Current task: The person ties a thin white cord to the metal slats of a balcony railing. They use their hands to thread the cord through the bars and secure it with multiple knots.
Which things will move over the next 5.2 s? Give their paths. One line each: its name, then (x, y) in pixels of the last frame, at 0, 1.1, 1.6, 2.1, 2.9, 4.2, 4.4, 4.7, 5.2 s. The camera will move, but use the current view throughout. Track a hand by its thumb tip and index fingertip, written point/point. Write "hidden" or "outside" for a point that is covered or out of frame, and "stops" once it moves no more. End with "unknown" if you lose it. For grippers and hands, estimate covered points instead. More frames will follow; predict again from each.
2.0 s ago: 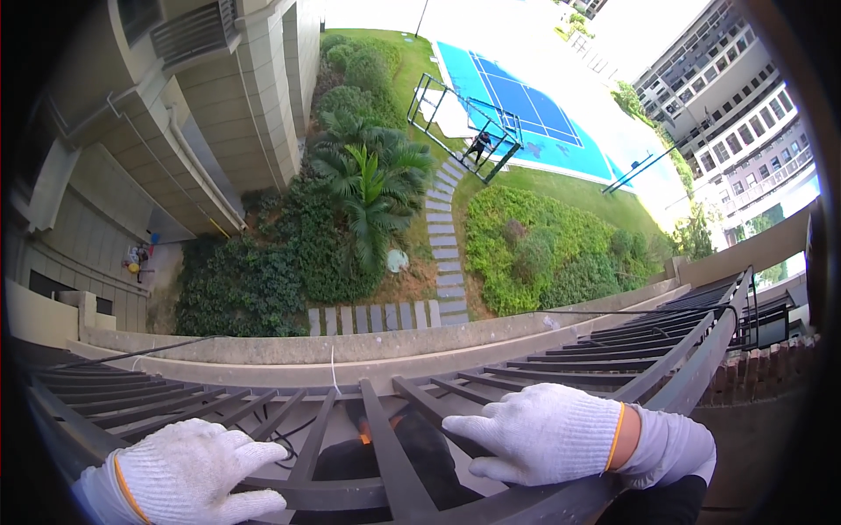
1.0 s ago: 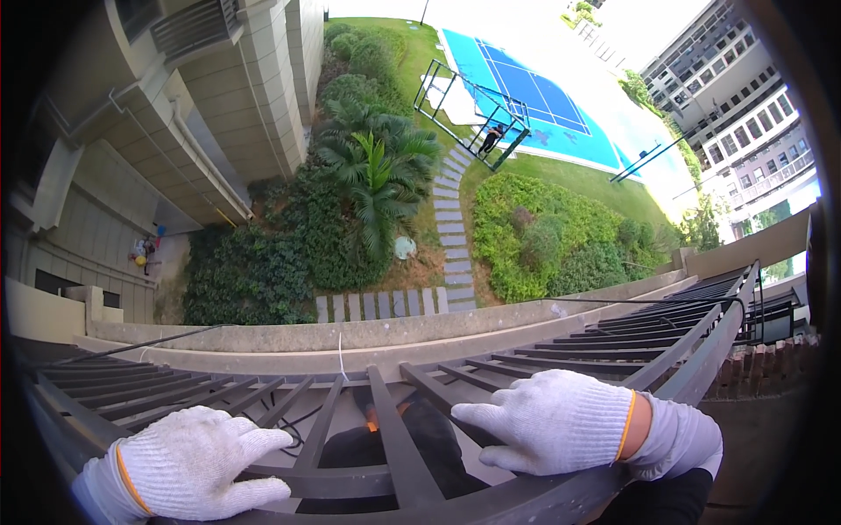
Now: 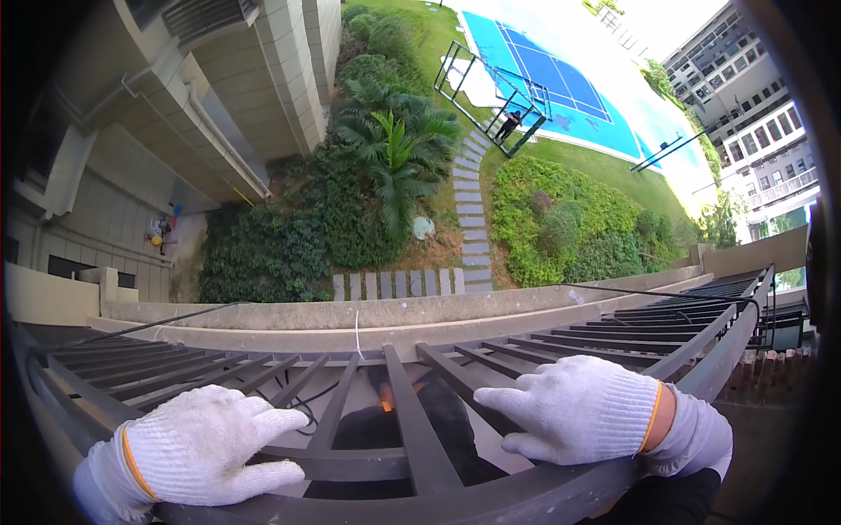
left hand: (307, 481)/(293, 422) (302, 485)/(292, 423) (290, 477)/(301, 424) unknown

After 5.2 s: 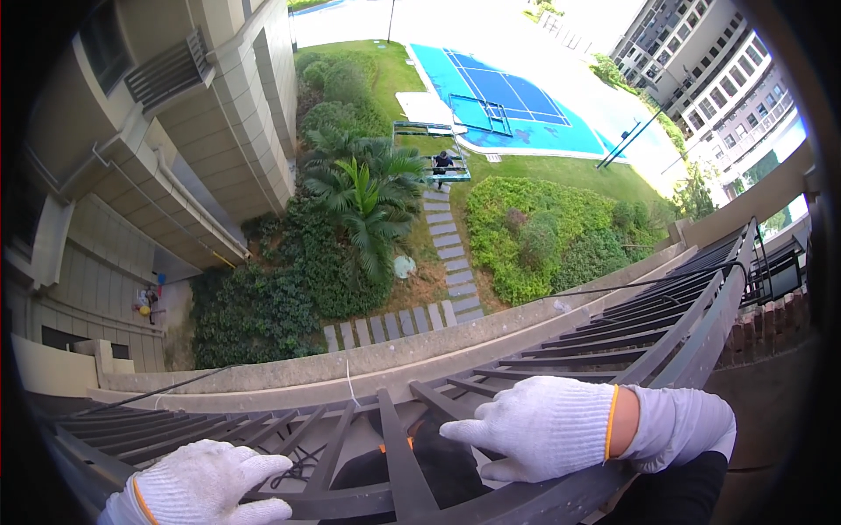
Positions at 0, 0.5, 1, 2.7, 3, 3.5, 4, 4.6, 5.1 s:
right hand: (483, 468)/(452, 429) (482, 468)/(455, 432) (489, 472)/(456, 428) (471, 486)/(454, 431) (473, 477)/(456, 429) stops

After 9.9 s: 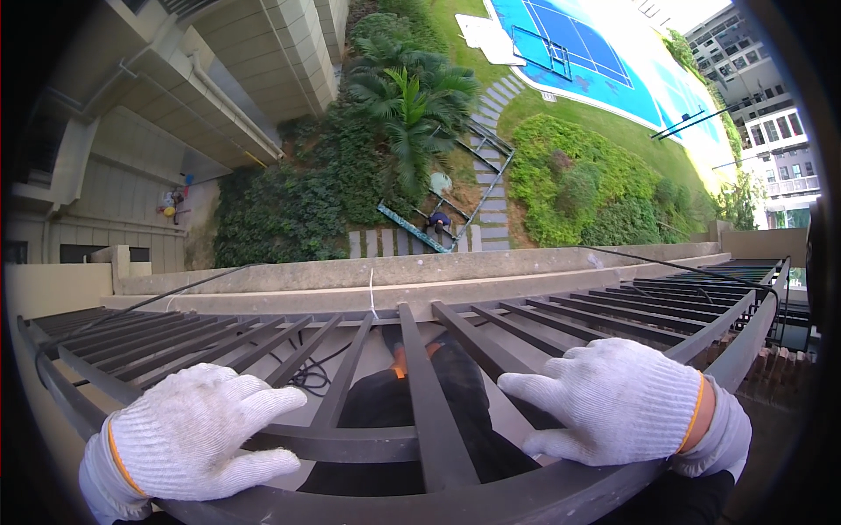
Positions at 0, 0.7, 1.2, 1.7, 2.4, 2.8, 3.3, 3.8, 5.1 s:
left hand: (303, 468)/(289, 398) (302, 471)/(286, 399) (300, 469)/(285, 406) (293, 481)/(286, 413) (303, 478)/(290, 413) (295, 481)/(286, 412) stops

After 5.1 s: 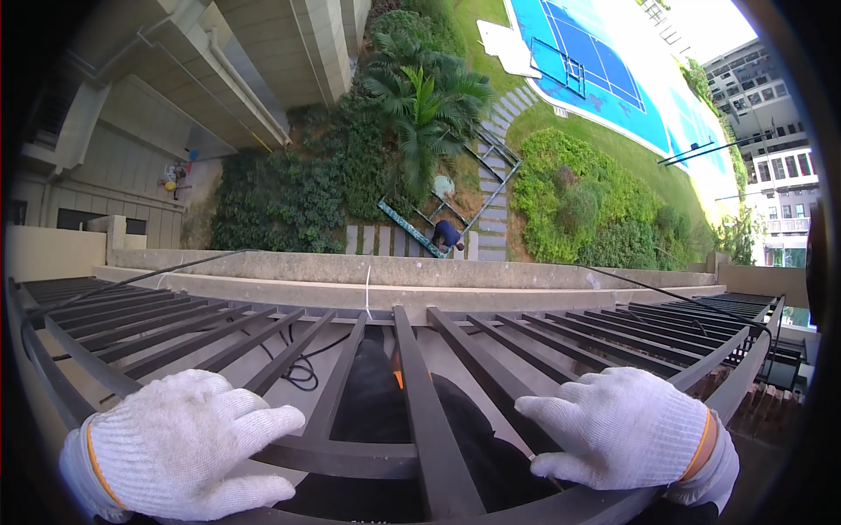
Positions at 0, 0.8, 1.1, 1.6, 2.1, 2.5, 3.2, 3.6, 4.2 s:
left hand: (289, 497)/(282, 422) (296, 503)/(284, 425) (297, 502)/(285, 425) (293, 501)/(283, 424) (296, 501)/(285, 423) (307, 503)/(293, 430) (306, 505)/(293, 431) (300, 505)/(289, 429) (293, 500)/(288, 427)
right hand: (526, 475)/(531, 402) (525, 476)/(528, 405) (524, 475)/(529, 405) (525, 476)/(529, 406) (527, 474)/(529, 404) (550, 431)/(548, 384) (526, 297)/(510, 278) (521, 292)/(510, 275) (525, 293)/(523, 286)

